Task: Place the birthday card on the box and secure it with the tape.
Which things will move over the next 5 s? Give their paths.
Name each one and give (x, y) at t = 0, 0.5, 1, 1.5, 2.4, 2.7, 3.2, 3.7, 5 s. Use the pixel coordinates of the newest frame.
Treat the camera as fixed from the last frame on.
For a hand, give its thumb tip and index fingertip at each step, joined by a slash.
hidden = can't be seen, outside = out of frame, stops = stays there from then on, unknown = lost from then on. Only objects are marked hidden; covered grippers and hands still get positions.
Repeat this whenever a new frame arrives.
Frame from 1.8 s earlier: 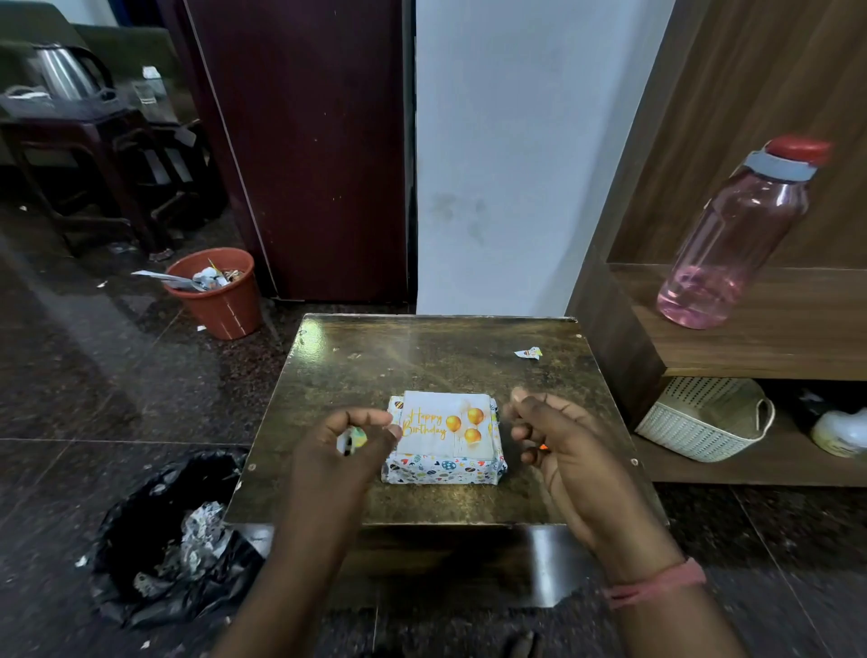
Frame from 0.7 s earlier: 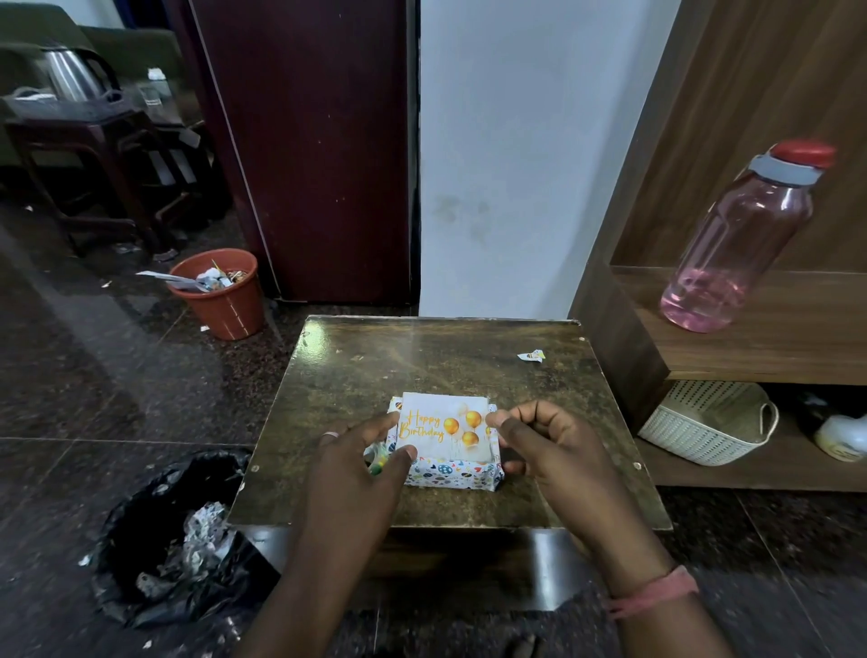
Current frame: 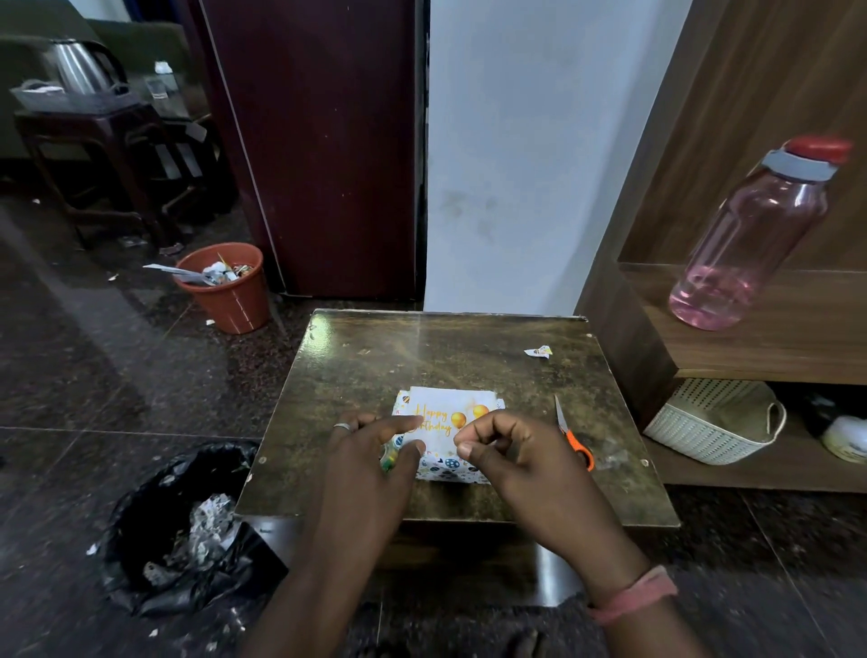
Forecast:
white Happy Birthday card: (448, 419) (448, 417) (445, 416) (445, 418) (447, 418) (446, 419) (449, 420) (443, 389) (443, 389)
small tape roll: (389, 459) (390, 456) (391, 455) (392, 458) (387, 458) (386, 459) (387, 457) (405, 434) (426, 428)
left hand: (420, 441)/(425, 419) (421, 441)/(424, 419) (421, 440)/(425, 422) (419, 443)/(422, 413) (418, 443)/(412, 404) (419, 446)/(411, 401) (423, 445)/(414, 399) (467, 459)/(428, 368) (456, 449)/(449, 387)
right hand: (460, 446)/(458, 451) (456, 453)/(457, 448) (455, 458)/(450, 453) (455, 443)/(455, 430) (469, 429)/(490, 402) (477, 435)/(493, 429) (481, 428)/(490, 431) (455, 414)/(442, 407) (446, 425)/(434, 409)

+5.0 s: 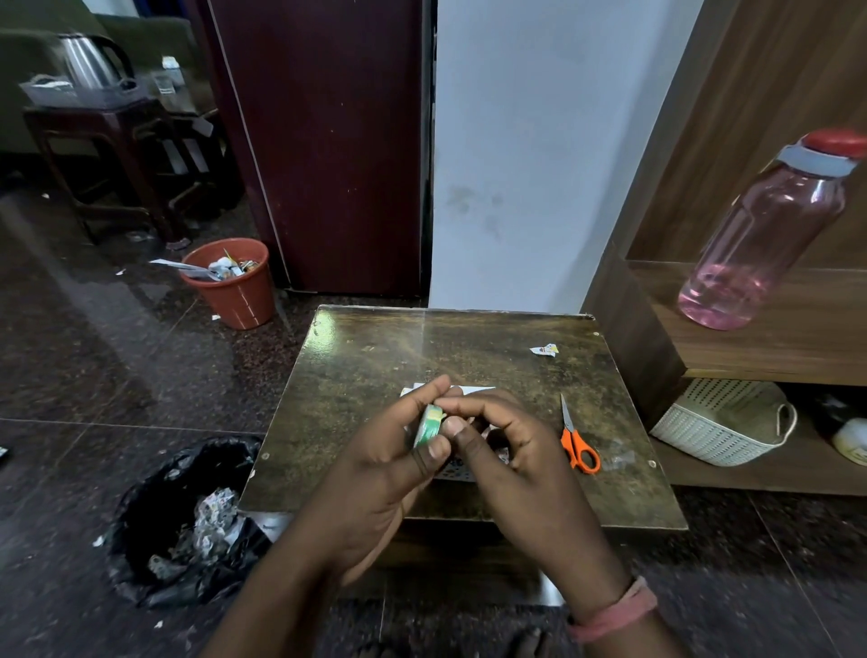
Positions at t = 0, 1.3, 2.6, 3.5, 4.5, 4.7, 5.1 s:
small tape roll: (429, 426) (447, 411) (439, 416) (459, 415) (431, 420) (434, 423) (440, 431)
left hand: (460, 448)/(454, 385) (427, 427)/(434, 393) (445, 449)/(439, 390) (454, 429)/(449, 401) (447, 443)/(442, 397) (448, 445)/(444, 399) (453, 455)/(450, 402)
right hand: (450, 423)/(438, 407) (455, 420)/(455, 380) (450, 444)/(458, 376) (466, 422)/(469, 401) (456, 427)/(451, 417) (462, 422)/(455, 415) (467, 423)/(462, 421)

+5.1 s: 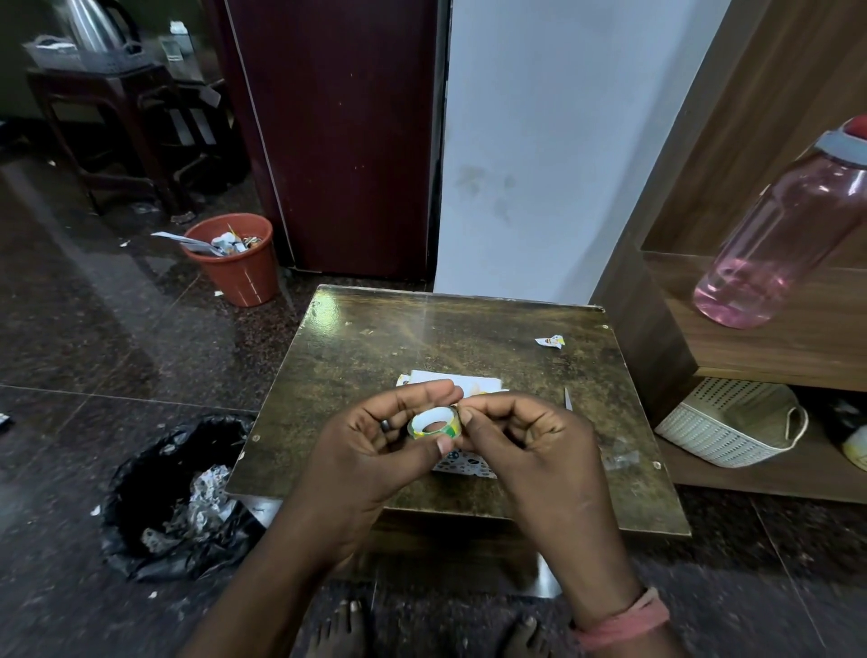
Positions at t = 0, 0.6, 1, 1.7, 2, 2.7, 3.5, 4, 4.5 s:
small tape roll: (435, 423) (436, 409) (448, 408) (453, 419) (458, 418) (465, 417) stops
left hand: (447, 449)/(448, 393) (445, 448)/(428, 380) (427, 425)/(432, 376) (423, 423)/(433, 392) (424, 417)/(436, 390) (437, 423)/(447, 396) (431, 418)/(444, 396) (441, 419)/(453, 388) (442, 424)/(456, 396)
right hand: (465, 416)/(459, 414) (451, 426)/(449, 395) (454, 426)/(456, 385) (445, 444)/(449, 396) (436, 437)/(448, 386) (446, 426)/(454, 380) (450, 433)/(450, 383) (452, 427)/(454, 380) (452, 425)/(453, 377)

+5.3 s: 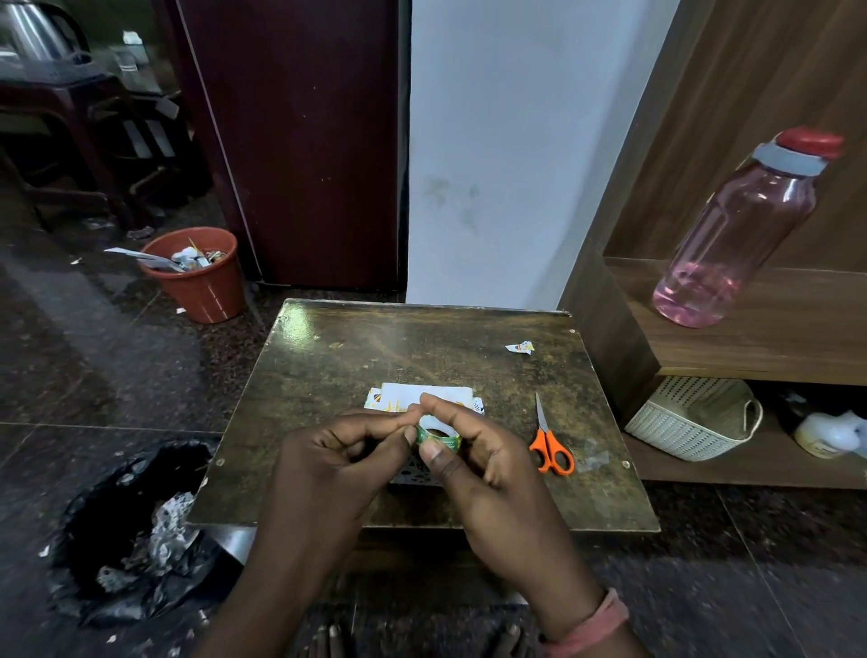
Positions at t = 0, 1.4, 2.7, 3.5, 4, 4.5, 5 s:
white Happy Birthday card: (413, 395) (413, 395) (413, 395) (413, 395) (413, 395) (419, 421) (411, 415)
small tape roll: (438, 433) (431, 429) (416, 418) (351, 387) (356, 395) (369, 407) (370, 402)
left hand: (410, 440)/(418, 417) (398, 423)/(405, 406) (407, 427)/(408, 413) (333, 383)/(345, 377) (392, 383)/(385, 360) (430, 458)/(403, 387) (423, 422)/(406, 383)
right hand: (424, 445)/(417, 400) (422, 445)/(418, 395) (495, 392)/(492, 391) (612, 448)/(601, 450) (487, 398)/(495, 407) (464, 393)/(470, 402) (447, 384)/(454, 392)

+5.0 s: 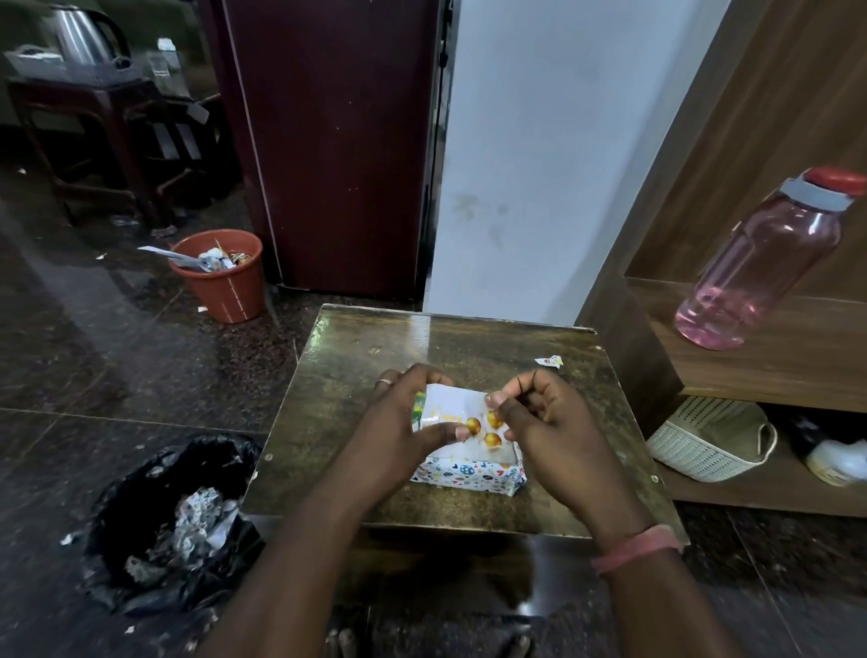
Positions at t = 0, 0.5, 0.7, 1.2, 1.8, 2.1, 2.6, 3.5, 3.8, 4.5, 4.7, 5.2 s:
white Happy Birthday card: (465, 419) (464, 425) (463, 424) (463, 425) (463, 423) (463, 424) (464, 427) (470, 385) (463, 390) (472, 399) stops
gift box in patterned paper: (469, 461) (467, 463) (467, 463) (467, 463) (467, 463) (467, 463) (467, 463) (471, 392) (461, 420) (475, 429) stops
small tape roll: (419, 406) (420, 409) (421, 410) (421, 411) (420, 411) (419, 413) (419, 412) (400, 396) (413, 393) (443, 386) (459, 385) (611, 403)
left hand: (468, 427)/(453, 389) (468, 425)/(455, 389) (470, 425)/(460, 387) (470, 424)/(457, 388) (470, 425)/(458, 390) (469, 424)/(459, 387) (471, 423)/(459, 387) (440, 368)/(435, 369) (430, 363)/(426, 417) (456, 402)/(450, 347) (470, 396)/(459, 337) (475, 382)/(474, 355)
right hand: (492, 393)/(499, 400) (477, 386)/(478, 402) (465, 384)/(472, 405) (473, 380)/(472, 389) (475, 385)/(470, 390) (468, 386)/(471, 376) (458, 395)/(465, 403) (519, 397)/(526, 356) (512, 389)/(507, 383) (476, 397)/(478, 369) (466, 403)/(462, 365) (624, 403)/(622, 400)

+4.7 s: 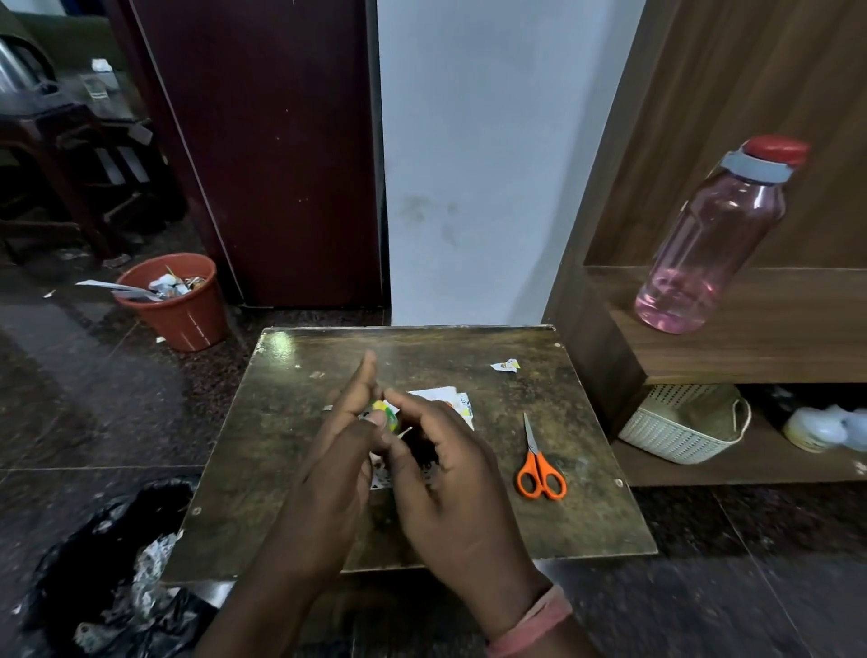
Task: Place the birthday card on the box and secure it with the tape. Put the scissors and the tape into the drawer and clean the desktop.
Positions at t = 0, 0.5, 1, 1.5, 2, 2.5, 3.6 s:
small tape roll: (386, 415) (566, 408) (556, 426) stops
orange-handled scissors: (536, 463) (536, 463) (536, 463) (540, 489) outside outside (466, 573)
glossy brown cabinet door: (379, 608) (379, 608) (379, 608) (379, 608) (406, 596) (402, 645) outside
left hand: (391, 431)/(387, 360) (401, 411)/(400, 380) (404, 467)/(399, 416) (435, 519)/(470, 502) (648, 633)/(639, 558) outside/(687, 637) outside
right hand: (394, 435)/(387, 393) (578, 407)/(575, 405) (564, 422)/(571, 424) (512, 485)/(541, 473) (733, 565)/(720, 600) (751, 643)/outside (451, 587)/(471, 573)

